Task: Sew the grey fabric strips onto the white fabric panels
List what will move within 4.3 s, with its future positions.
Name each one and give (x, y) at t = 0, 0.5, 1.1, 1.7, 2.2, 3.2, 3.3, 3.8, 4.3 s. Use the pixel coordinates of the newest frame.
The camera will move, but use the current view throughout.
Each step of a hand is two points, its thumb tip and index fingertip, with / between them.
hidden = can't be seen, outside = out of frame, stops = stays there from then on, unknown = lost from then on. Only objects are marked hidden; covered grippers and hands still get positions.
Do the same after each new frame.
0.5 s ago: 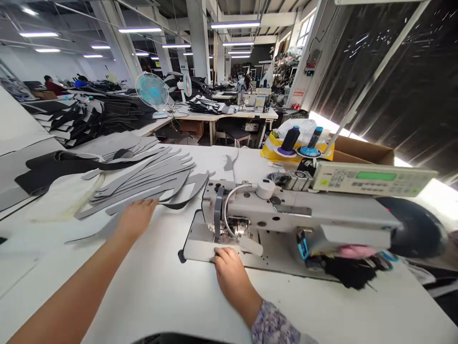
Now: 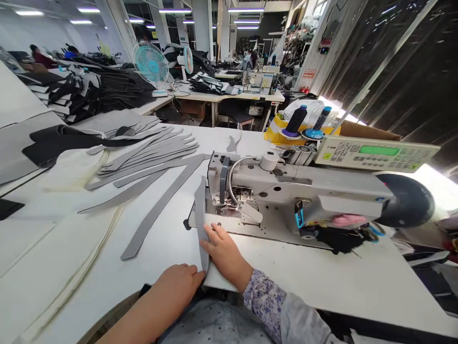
grey fabric strip: (202, 227) (215, 266) (211, 269) (208, 267) (207, 265) (208, 266) (208, 263) (208, 266) (207, 291)
white fabric panel: (61, 263) (61, 263) (61, 263) (61, 263) (61, 263) (47, 272) (47, 273) (1, 247) (183, 245)
left hand: (192, 287)/(200, 285) (213, 227)/(217, 218) (213, 219)/(219, 212) (175, 217)/(179, 210) outside (46, 295)/(47, 305) (49, 292)/(35, 310) outside (197, 298)/(213, 280)
right hand: (208, 247)/(200, 241) (219, 275)/(210, 265) (215, 264)/(207, 257) (221, 260)/(207, 245) (200, 313)/(195, 304) (209, 306)/(190, 304) (208, 310)/(193, 303) (210, 305)/(194, 297) (212, 262)/(208, 255)

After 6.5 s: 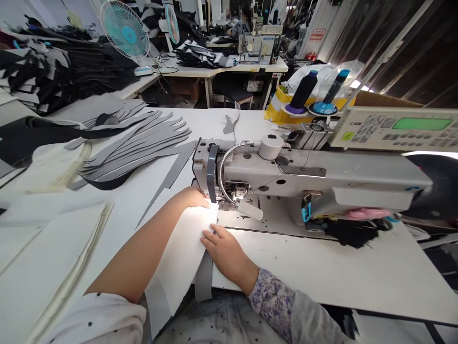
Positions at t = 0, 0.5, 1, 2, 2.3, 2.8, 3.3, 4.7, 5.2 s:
grey fabric strip: (205, 272) (208, 266) (208, 268) (210, 247) (211, 237) (212, 222) (212, 216) (213, 208) (214, 198)
white fabric panel: (182, 253) (186, 243) (179, 222) (182, 208) (183, 200) (186, 184) (185, 174) (185, 173) (186, 163)
right hand: (205, 244)/(197, 242) (210, 233)/(202, 228) (206, 261)/(204, 248) (208, 266)/(204, 254) (207, 269)/(206, 259) (206, 255)/(203, 239) (210, 245)/(206, 235) (212, 229)/(206, 223) (216, 230)/(209, 221)

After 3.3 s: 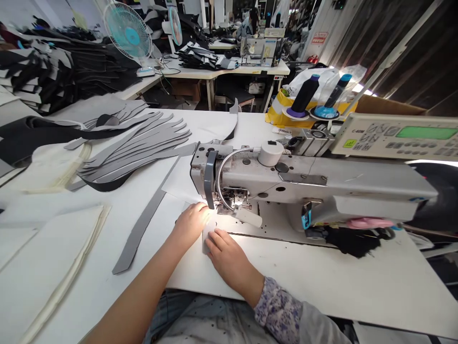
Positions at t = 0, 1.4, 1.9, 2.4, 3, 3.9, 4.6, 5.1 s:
grey fabric strip: (211, 218) (213, 210) (213, 200) (229, 128) stops
white fabric panel: (185, 177) (184, 176) (186, 165) (193, 153) stops
grey fabric strip: (151, 208) (151, 208) (151, 208) (170, 228) (197, 255) (200, 277) (197, 275) (176, 300)
left hand: (205, 215)/(210, 216) (205, 211)/(209, 215) (208, 196)/(210, 197) unknown
right hand: (208, 250)/(204, 239) (211, 233)/(205, 227) (214, 233)/(208, 224) (214, 233)/(206, 225) (203, 255)/(192, 246) (209, 269)/(197, 257) (215, 260)/(198, 244) (212, 287)/(194, 281)

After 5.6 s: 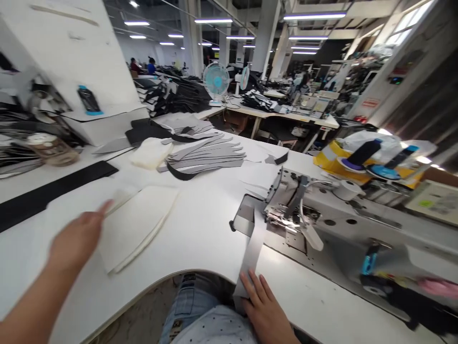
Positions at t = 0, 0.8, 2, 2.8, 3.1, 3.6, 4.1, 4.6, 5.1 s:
grey fabric strip: (248, 268) (252, 266) (265, 279) (265, 278) (259, 274) (255, 268) (259, 267) (262, 263) (265, 253)
white fabric panel: (136, 220) (153, 210) (223, 263) (226, 261) (226, 254) (227, 247) (231, 217) (234, 211) (239, 203)
left hand: (99, 222)/(106, 206) (152, 224)/(156, 217) (257, 223)/(250, 221) (254, 219)/(249, 218) (255, 216)/(253, 217) (256, 207)/(256, 207) (250, 245)/(249, 251) (249, 236)/(252, 242) (249, 235)/(254, 237)
right hand: (240, 303)/(244, 301) (251, 313)/(241, 304) (257, 262)/(251, 251) (256, 261)/(252, 248) (257, 250)/(252, 245) (255, 241)/(250, 234) (262, 246)/(258, 239) (255, 273)/(252, 264) (255, 267)/(252, 257)

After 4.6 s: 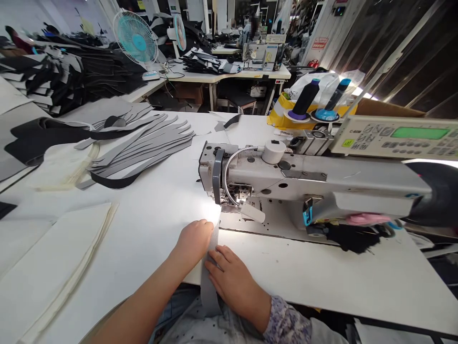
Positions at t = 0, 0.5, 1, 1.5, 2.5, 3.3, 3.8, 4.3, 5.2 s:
grey fabric strip: (210, 263) (211, 251) (212, 236) (212, 229) (212, 217) (215, 212) (215, 202) (233, 136) (233, 136)
white fabric panel: (182, 210) (184, 200) (187, 190) (189, 184) (191, 174) (194, 170) (202, 158) (210, 147) (210, 147)
grey strip with black underside: (140, 174) (140, 174) (140, 174) (140, 174) (140, 174) (140, 174) (140, 174) (152, 156) (203, 277)
left hand: (201, 233)/(206, 237) (198, 233)/(206, 231) (203, 224)/(209, 225) (201, 223)/(206, 224) (210, 212)/(216, 213) (210, 207)/(212, 210) unknown
right hand: (209, 272)/(206, 263) (209, 265)/(206, 255) (207, 266)/(204, 248) (207, 271)/(207, 256) (209, 244)/(207, 232) (214, 230)/(209, 226) (218, 232)/(210, 226) (218, 232)/(209, 227) (217, 267)/(202, 257)

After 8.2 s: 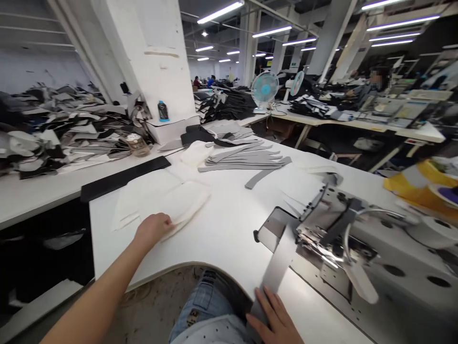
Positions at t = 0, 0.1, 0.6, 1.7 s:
grey strip with black underside: (274, 275) (274, 275) (267, 305) (274, 296)
white fabric panel: (179, 205) (181, 204) (262, 244) (255, 264)
left hand: (171, 222)/(169, 226) (180, 214)/(178, 216) (262, 292)/(274, 290) (286, 232)/(283, 226)
right hand: (266, 326)/(249, 316) (268, 326)/(252, 312) (274, 283)/(271, 271) (284, 271)/(279, 260)

